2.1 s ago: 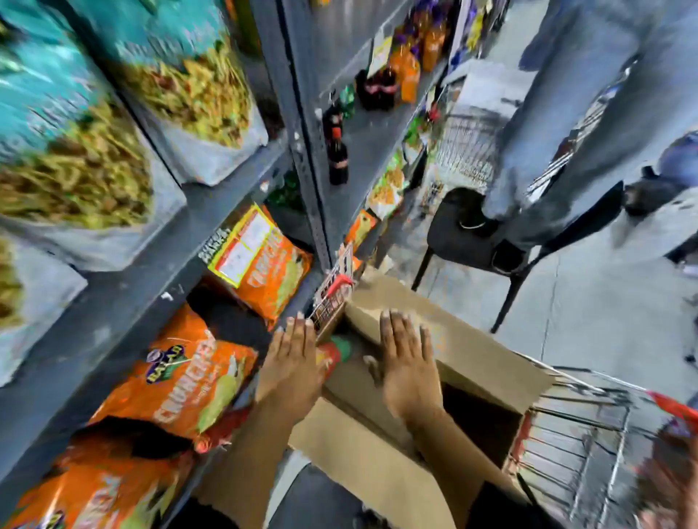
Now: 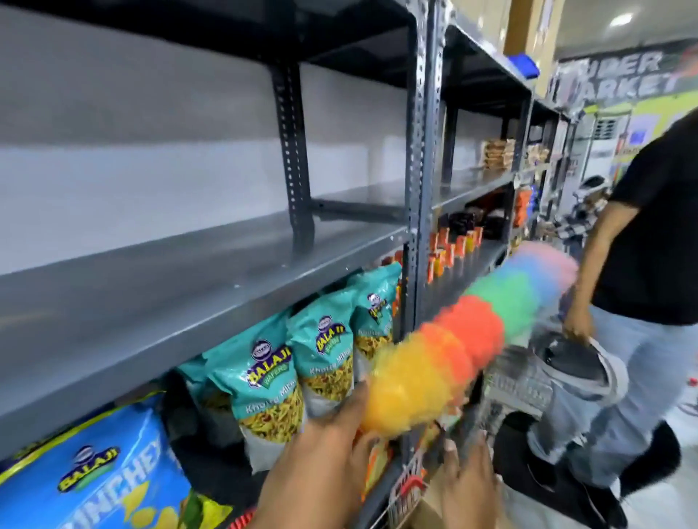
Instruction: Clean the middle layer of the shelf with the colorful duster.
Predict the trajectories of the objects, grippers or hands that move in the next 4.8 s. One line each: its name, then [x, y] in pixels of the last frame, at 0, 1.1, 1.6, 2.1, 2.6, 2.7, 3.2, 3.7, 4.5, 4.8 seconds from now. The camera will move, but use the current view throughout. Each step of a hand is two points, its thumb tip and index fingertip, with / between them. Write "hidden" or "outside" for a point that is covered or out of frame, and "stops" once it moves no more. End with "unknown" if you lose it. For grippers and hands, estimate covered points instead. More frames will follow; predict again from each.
rainbow duster with red handle: [412, 382] [209, 265] [183, 270] outside outside outside outside hidden hidden hidden
left hand: [385, 428]/[378, 363] [150, 276]/[164, 272] [133, 270]/[134, 283] outside outside outside unknown
right hand: [448, 438]/[482, 432] [302, 245]/[326, 223] [300, 250]/[326, 224] [279, 255]/[317, 230] outside/[92, 216] outside/[94, 219] [8, 290]/[87, 219] outside unknown

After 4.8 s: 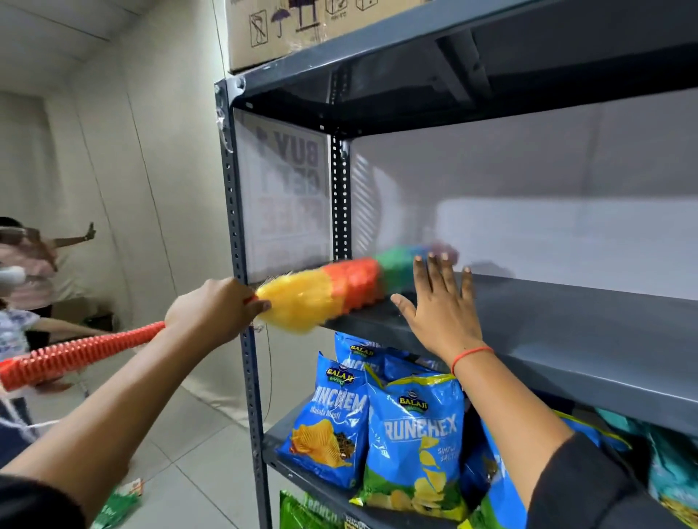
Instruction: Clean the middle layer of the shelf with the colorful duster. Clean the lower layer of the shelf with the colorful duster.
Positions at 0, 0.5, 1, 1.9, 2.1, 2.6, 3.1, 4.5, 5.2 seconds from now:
rainbow duster with red handle: [297, 299] [261, 285] [307, 277] [381, 284] [428, 313] [509, 300] [583, 275] outside outside
left hand: [267, 293]/[247, 307] [243, 287]/[226, 302] [281, 282]/[268, 298] [356, 281]/[350, 283] [398, 297]/[394, 295] [473, 291]/[462, 288] [551, 270]/[540, 278] outside outside
right hand: [396, 291]/[421, 251] [393, 292]/[418, 253] [395, 291]/[422, 252] [473, 285]/[515, 243] [500, 286]/[541, 245] [652, 342]/outside outside outside unknown

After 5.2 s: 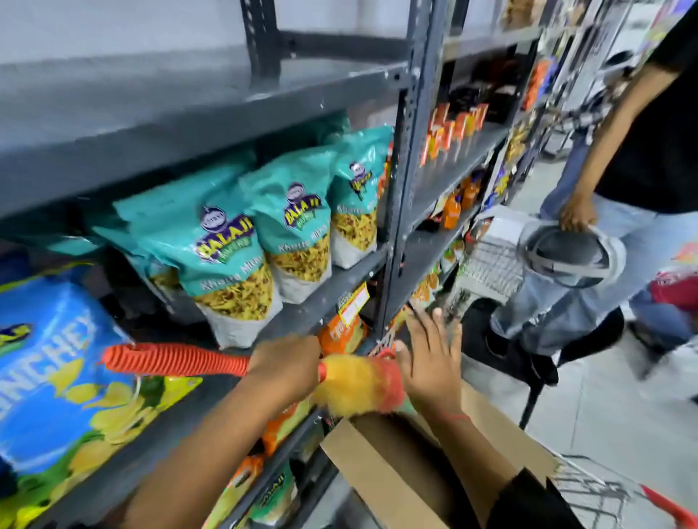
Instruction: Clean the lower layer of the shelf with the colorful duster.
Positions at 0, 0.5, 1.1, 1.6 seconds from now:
rainbow duster with red handle: [349, 384] [370, 416] [365, 419] [363, 414]
left hand: [311, 366]/[307, 364] [345, 405]/[345, 401] [337, 415]/[339, 413] [348, 403]/[348, 381]
right hand: [399, 337]/[406, 315] [398, 386]/[403, 365] [394, 398]/[399, 380] [391, 409]/[398, 386]

